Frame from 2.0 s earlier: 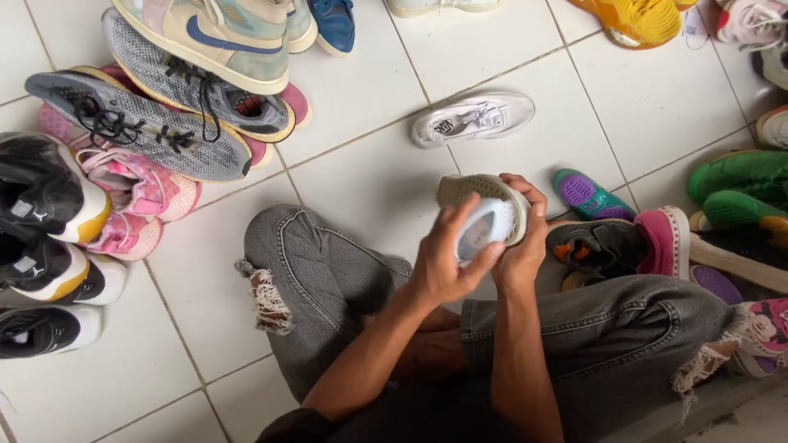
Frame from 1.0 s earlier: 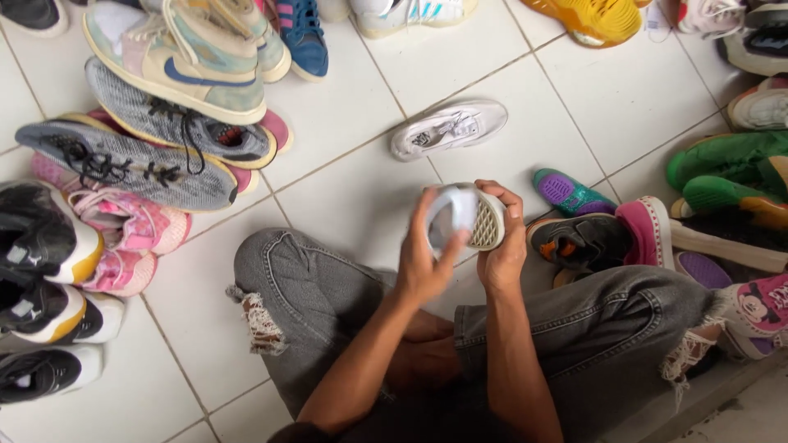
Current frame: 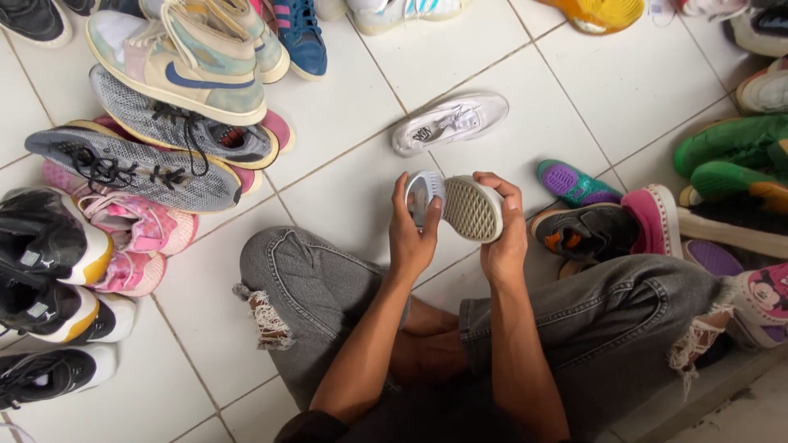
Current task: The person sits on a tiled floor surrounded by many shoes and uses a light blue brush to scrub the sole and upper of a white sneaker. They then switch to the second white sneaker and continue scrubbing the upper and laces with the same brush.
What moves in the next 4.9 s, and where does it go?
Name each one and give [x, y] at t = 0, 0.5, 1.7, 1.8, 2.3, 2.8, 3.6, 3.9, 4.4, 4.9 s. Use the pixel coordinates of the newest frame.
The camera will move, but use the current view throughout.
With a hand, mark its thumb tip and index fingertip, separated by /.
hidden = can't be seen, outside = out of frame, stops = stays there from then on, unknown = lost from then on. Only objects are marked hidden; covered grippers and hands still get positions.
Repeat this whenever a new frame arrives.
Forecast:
light blue scrub brush: [425, 198] [473, 223] [420, 208] [425, 222] [431, 215] [438, 233] [405, 208] [407, 210] [441, 240] [446, 221]
white sneaker with waffle sole: [470, 208] [465, 196] [470, 212] [470, 213] [475, 212] [455, 202] [446, 208] [446, 207] [441, 203] [439, 193]
left hand: [436, 199]/[401, 172] [475, 242]/[451, 197] [424, 205]/[419, 194] [428, 214]/[424, 203] [437, 216]/[431, 199] [451, 233]/[446, 214] [407, 210]/[399, 193] [410, 215]/[401, 192] [453, 246]/[441, 210] [451, 230]/[438, 201]
right hand: [511, 200]/[484, 181] [517, 200]/[488, 181] [498, 208]/[479, 205] [499, 210]/[482, 211] [503, 206]/[487, 212] [477, 210]/[467, 217] [478, 200]/[451, 210] [470, 202]/[443, 206] [483, 211]/[441, 198] [486, 213]/[453, 185]

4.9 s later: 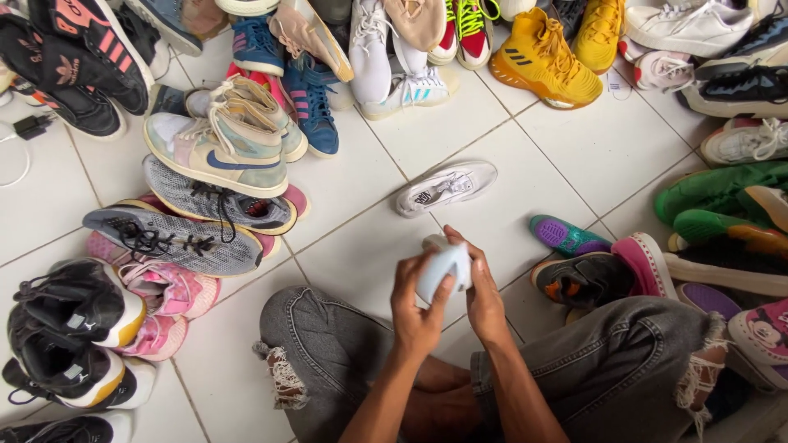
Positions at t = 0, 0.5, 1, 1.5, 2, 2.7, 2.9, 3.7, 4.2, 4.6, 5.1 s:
light blue scrub brush: [443, 271] [450, 282] [447, 278] [423, 261] [435, 265] [428, 263] [436, 266] [426, 260] [438, 271] [433, 268] [440, 266]
white sneaker with waffle sole: [436, 246] [456, 243] [462, 239] [469, 239] [469, 243] [472, 244] [470, 245] [471, 245] [472, 249] [473, 253] [476, 258]
left hand: [449, 278]/[435, 253] [455, 289]/[438, 262] [446, 279]/[434, 258] [423, 260]/[410, 250] [450, 268]/[425, 249] [443, 263]/[419, 248] [457, 272]/[437, 252] [439, 260]/[420, 251] [453, 272]/[434, 252] [447, 272]/[433, 259] [448, 273]/[440, 257]
right hand: [479, 262]/[449, 238] [489, 251]/[474, 223] [488, 247]/[488, 229] [500, 242]/[504, 231] [498, 242]/[501, 233] [504, 243]/[506, 233] [502, 245]/[503, 233] [505, 243]/[507, 231] [503, 241]/[501, 227] [499, 253]/[492, 233] [495, 263]/[487, 237]

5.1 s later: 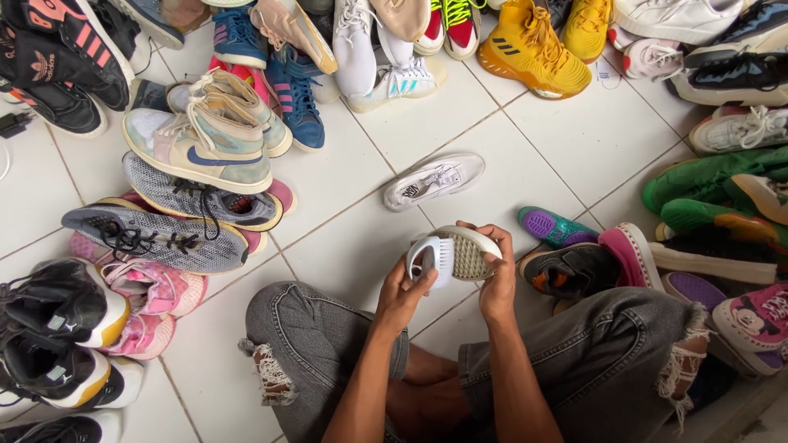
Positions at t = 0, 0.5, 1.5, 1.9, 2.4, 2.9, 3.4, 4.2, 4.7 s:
light blue scrub brush: [431, 261] [425, 256] [410, 246] [417, 248] [431, 258] [419, 250] [434, 261] [417, 247] [434, 261]
left hand: [438, 269]/[431, 252] [434, 265]/[418, 253] [418, 250]/[407, 247] [424, 255]/[410, 248] [442, 269]/[427, 253] [426, 260]/[411, 248] [448, 273]/[432, 254] [423, 255]/[410, 247] [450, 272]/[434, 255]
right hand: [485, 257]/[478, 232] [483, 256]/[475, 230] [480, 254]/[473, 231] [478, 250]/[471, 232] [474, 251]/[469, 232] [479, 249]/[472, 232] [477, 254]/[470, 235] [473, 255]/[467, 234] [469, 257]/[463, 236]

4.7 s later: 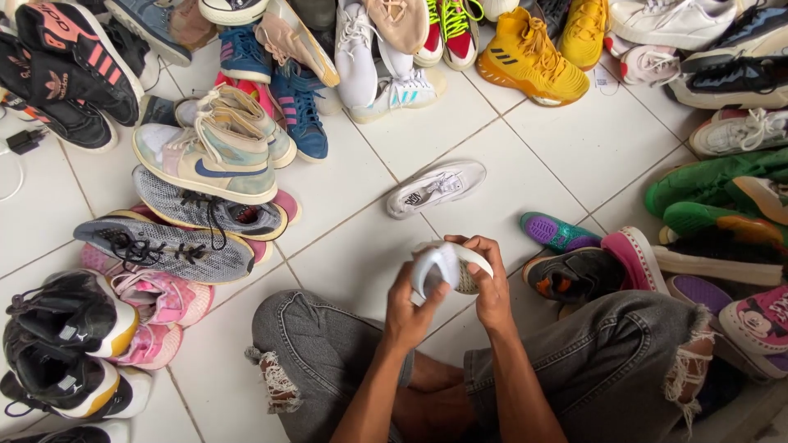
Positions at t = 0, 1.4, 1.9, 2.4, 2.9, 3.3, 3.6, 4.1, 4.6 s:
light blue scrub brush: [435, 269] [440, 276] [417, 259] [438, 277] [426, 265] [423, 264] [430, 269] stops
left hand: [451, 280]/[435, 263] [454, 289]/[441, 260] [425, 270]/[415, 266] [458, 290]/[442, 270] [437, 277]/[426, 269] [431, 277]/[420, 273] [440, 282]/[427, 274] [443, 283]/[434, 267] [443, 287]/[427, 277]

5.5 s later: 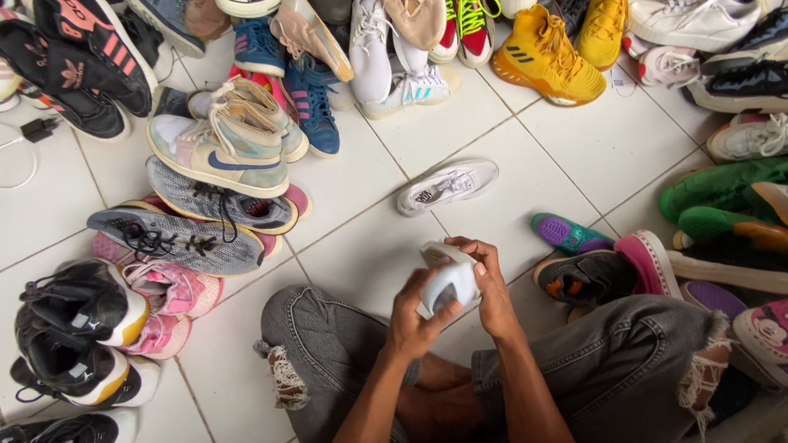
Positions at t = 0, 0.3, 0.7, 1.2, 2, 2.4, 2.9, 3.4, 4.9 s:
light blue scrub brush: [448, 287] [436, 273] [442, 274] [446, 272] [426, 257] [419, 255] [426, 257] [440, 268] [419, 260]
white sneaker with waffle sole: [451, 258] [463, 268] [467, 269] [470, 265] [468, 263] [465, 261] [469, 265] [473, 270] [470, 258]
left hand: [463, 302]/[449, 267] [451, 290]/[440, 269] [459, 286]/[445, 268] [458, 287]/[441, 271] [433, 264]/[418, 260] [423, 258]/[416, 259] [437, 268]/[421, 254] [452, 278]/[444, 269] [427, 261]/[416, 265]
right hand: [478, 264]/[461, 250] [481, 263]/[464, 249] [487, 261]/[471, 247] [491, 257]/[478, 244] [500, 254]/[486, 241] [501, 253]/[486, 241] [497, 256]/[482, 243] [492, 262]/[479, 246] [516, 251]/[498, 238]

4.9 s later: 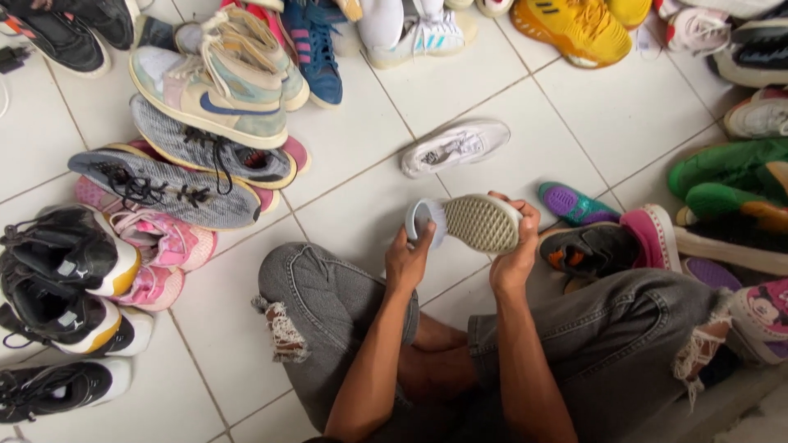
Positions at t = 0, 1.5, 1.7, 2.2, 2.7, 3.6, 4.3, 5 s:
light blue scrub brush: [426, 223] [445, 243] [447, 236] [440, 229] [454, 230] [460, 237] [450, 245] [442, 239]
white sneaker with waffle sole: [480, 223] [499, 220] [502, 223] [485, 235] [491, 234] [491, 235] [486, 241] [493, 240]
left hand: [435, 224]/[421, 228] [452, 250]/[442, 232] [451, 249]/[441, 225] [451, 237]/[436, 216] [466, 250]/[448, 216] [471, 243]/[455, 208] [466, 254]/[438, 216] [459, 240]/[452, 206]
right hand: [530, 218]/[511, 204] [476, 235]/[508, 201] [476, 248]/[512, 200] [460, 264]/[483, 211] [467, 258]/[490, 209] [486, 260]/[496, 215] [483, 266]/[488, 221] [512, 263]/[488, 213]

